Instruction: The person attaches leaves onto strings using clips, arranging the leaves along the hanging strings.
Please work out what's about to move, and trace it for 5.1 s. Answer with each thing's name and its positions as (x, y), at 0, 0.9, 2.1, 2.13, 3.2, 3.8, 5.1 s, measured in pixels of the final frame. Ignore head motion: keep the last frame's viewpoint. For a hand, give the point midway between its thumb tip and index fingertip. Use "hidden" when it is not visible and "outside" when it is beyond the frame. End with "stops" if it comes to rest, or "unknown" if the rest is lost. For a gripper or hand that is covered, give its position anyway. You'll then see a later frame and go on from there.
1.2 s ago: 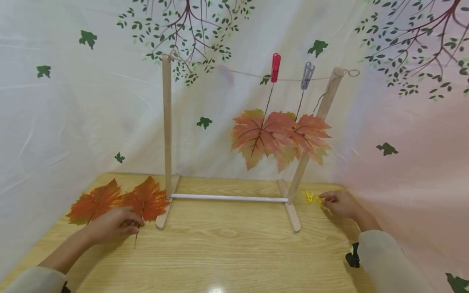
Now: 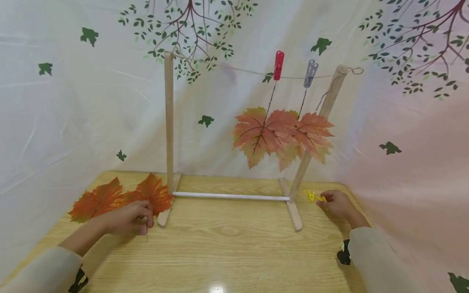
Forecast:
orange maple leaf: (150, 195) (149, 193) (144, 185) (144, 184) (149, 186) (148, 196) (176, 182)
yellow clothespin: (321, 198) (322, 198) (325, 194) (325, 194) (331, 181) (337, 171) (350, 120)
left hand: (152, 230) (149, 232) (155, 215) (155, 214) (146, 183) (146, 173) (176, 148)
right hand: (319, 199) (320, 199) (322, 194) (322, 194) (327, 181) (333, 170) (346, 118)

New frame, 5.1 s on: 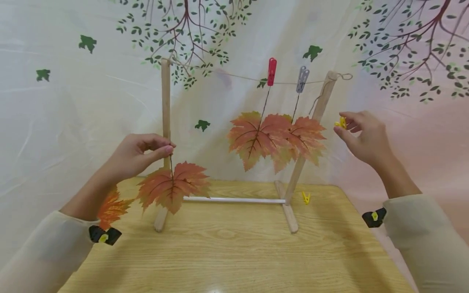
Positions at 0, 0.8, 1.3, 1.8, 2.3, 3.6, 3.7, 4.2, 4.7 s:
orange maple leaf: (173, 185) (188, 170) (199, 160) (210, 151) (217, 148) (223, 137) (223, 137) (227, 138) (228, 136)
yellow clothespin: (341, 123) (328, 101) (303, 84) (280, 64) (263, 58) (240, 64) (240, 64) (238, 59) (238, 66)
left hand: (173, 151) (192, 132) (204, 121) (218, 112) (226, 106) (236, 95) stops
right hand: (338, 122) (323, 100) (300, 81) (279, 58) (263, 52) (239, 57) (240, 56) (239, 49) (238, 57)

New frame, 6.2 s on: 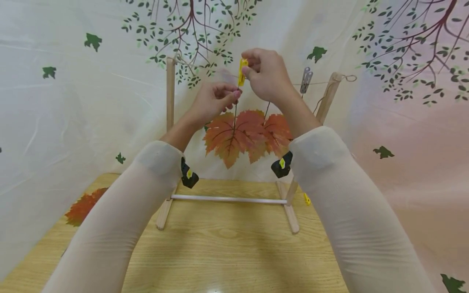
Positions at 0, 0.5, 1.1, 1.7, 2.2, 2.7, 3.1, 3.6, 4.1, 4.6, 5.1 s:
orange maple leaf: (83, 207) (83, 207) (83, 207) (83, 207) (83, 207) (83, 207) (83, 207) (83, 207) (83, 207) (116, 207) (130, 201)
left hand: (240, 93) (241, 96) (234, 97) (216, 99) (187, 108) (153, 134) (126, 164) (109, 202) (104, 220) (110, 224) (130, 219)
right hand: (243, 61) (243, 64) (245, 57) (274, 46) (325, 52) (364, 74) (363, 108) (342, 147) (323, 175) (307, 193) (303, 195)

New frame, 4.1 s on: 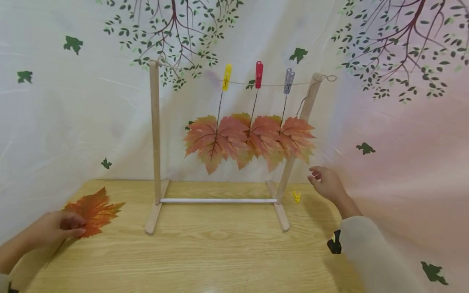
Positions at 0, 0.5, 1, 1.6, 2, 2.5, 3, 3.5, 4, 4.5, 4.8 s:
orange maple leaf: (94, 213) (98, 211) (112, 205) (121, 203) (120, 204) (122, 202) stops
left hand: (89, 227) (96, 231) (116, 225) (125, 227) (116, 231) (115, 233) (116, 234) (124, 236) (125, 236) (125, 228) (125, 222)
right hand: (310, 173) (295, 191) (292, 194) (298, 198) (295, 199) stops

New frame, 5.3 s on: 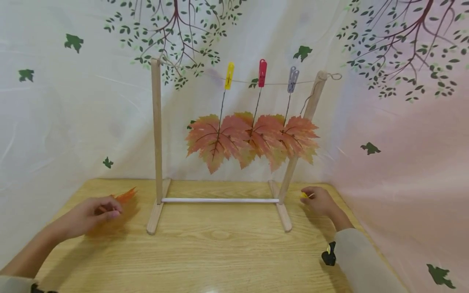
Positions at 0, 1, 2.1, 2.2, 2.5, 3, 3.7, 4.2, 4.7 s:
orange maple leaf: (119, 200) (114, 215) (126, 206) (131, 202) (142, 193) (156, 174) (177, 157) (188, 149) (189, 144)
yellow clothespin: (303, 195) (317, 178) (331, 149) (333, 145) (337, 136) (331, 121) (294, 108) (260, 100) (238, 88)
left hand: (121, 213) (114, 197) (130, 170) (134, 165) (145, 154) (156, 134) (180, 115) (192, 106) (196, 100)
right hand: (302, 195) (313, 178) (329, 143) (330, 139) (334, 130) (329, 115) (291, 104) (257, 100) (236, 83)

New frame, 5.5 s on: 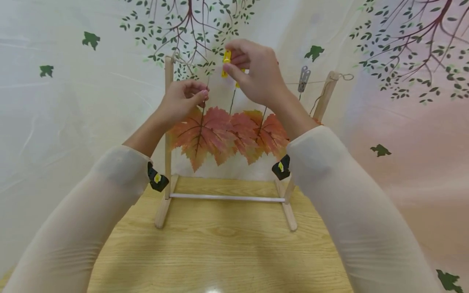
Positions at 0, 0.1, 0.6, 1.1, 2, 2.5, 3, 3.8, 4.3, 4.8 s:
yellow clothespin: (226, 63) (224, 61) (222, 51) (222, 56) (214, 59) (216, 62) (214, 67) (214, 65) (214, 69) (214, 69)
right hand: (225, 58) (224, 54) (221, 44) (222, 49) (214, 49) (216, 53) (215, 58) (214, 54) (220, 49) (233, 48)

